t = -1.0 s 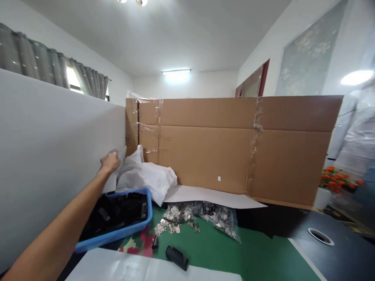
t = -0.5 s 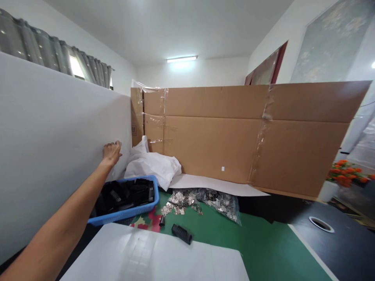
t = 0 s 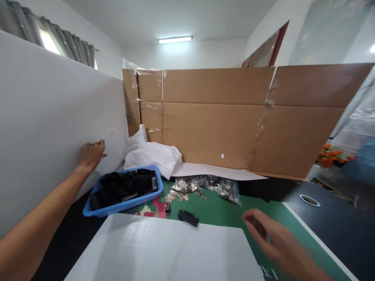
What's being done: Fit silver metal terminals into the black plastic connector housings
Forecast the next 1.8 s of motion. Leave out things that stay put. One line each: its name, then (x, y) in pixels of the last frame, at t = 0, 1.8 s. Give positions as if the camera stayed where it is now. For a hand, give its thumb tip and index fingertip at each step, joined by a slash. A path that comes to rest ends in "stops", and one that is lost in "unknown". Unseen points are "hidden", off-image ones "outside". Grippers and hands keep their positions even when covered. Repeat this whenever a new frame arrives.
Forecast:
white plastic bag with red print: (152, 156) (330, 209)
left hand: (110, 152)/(107, 146) (251, 174)/(246, 177)
right hand: (245, 222)/(244, 224) outside

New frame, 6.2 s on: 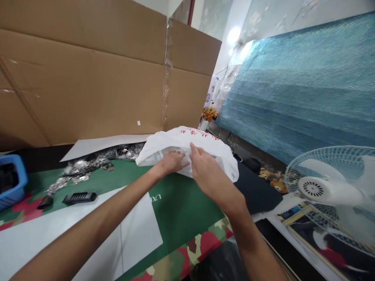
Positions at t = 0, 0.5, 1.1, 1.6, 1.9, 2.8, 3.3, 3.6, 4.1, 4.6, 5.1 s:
white plastic bag with red print: (187, 150) (194, 158) stops
long black plastic connector housing: (80, 198) (80, 198) (80, 198) (107, 188) (115, 183) (117, 185) (115, 185) (95, 179) (97, 181) (101, 180) (101, 180)
left hand: (184, 165)/(183, 158) (182, 177)/(185, 169) (70, 214)/(82, 200) (100, 195)/(100, 194) (109, 187)/(110, 188) (112, 187)/(111, 192) (109, 185)/(107, 191) (87, 180)/(90, 186) (90, 181)/(92, 188) (95, 182)/(94, 188) (96, 182)/(95, 189)
right hand: (196, 162)/(187, 145) (178, 175)/(174, 170) (143, 220)/(137, 205) (136, 207)/(131, 200) (124, 194)/(120, 188) (126, 194)/(124, 197) (128, 190)/(124, 190) (122, 166)/(118, 157) unknown

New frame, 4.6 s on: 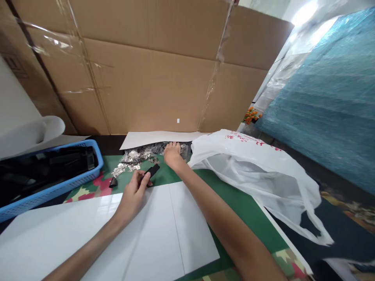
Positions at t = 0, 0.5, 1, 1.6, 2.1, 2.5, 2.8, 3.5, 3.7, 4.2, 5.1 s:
long black plastic connector housing: (151, 172) (151, 172) (152, 173) (153, 173) (153, 175) (153, 174) (152, 173) (154, 173) (153, 173) (153, 173) (154, 184)
left hand: (150, 173)/(147, 178) (151, 174)/(148, 179) (152, 174)/(149, 179) (153, 175)/(150, 179) (153, 175)/(149, 180) (153, 175)/(149, 181) (152, 174)/(148, 179) (153, 175)/(149, 179) (153, 174)/(149, 179) (152, 174)/(149, 179) (157, 182)/(152, 187)
right hand: (162, 154)/(165, 148) (161, 161)/(166, 155) (165, 154)/(167, 148) (167, 149)/(164, 146) (168, 148)/(168, 150) (162, 152)/(164, 147) (162, 153)/(166, 149) (170, 148)/(166, 145) (168, 149)/(162, 148) (160, 156)/(161, 158) (137, 157)/(137, 153)

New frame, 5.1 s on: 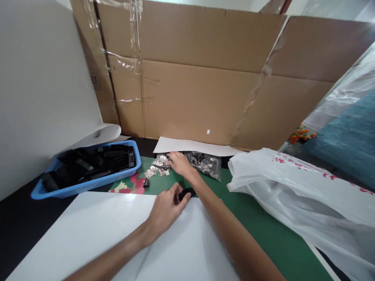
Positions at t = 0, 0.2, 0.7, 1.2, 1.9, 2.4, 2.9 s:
small silver metal terminal: hidden hidden hidden (157, 166) (164, 169) (185, 179) (205, 195)
left hand: (189, 193)/(182, 196) (190, 194)/(182, 197) (190, 194)/(182, 198) (189, 194)/(184, 198) (191, 195)/(183, 197) (186, 191)/(180, 197) (190, 203)/(187, 198)
right hand: (168, 162)/(168, 158) (170, 162)/(168, 160) (170, 157)/(167, 160) (158, 166)/(161, 172) (165, 168)/(165, 171) (187, 177)/(186, 181) (209, 197)/(206, 196)

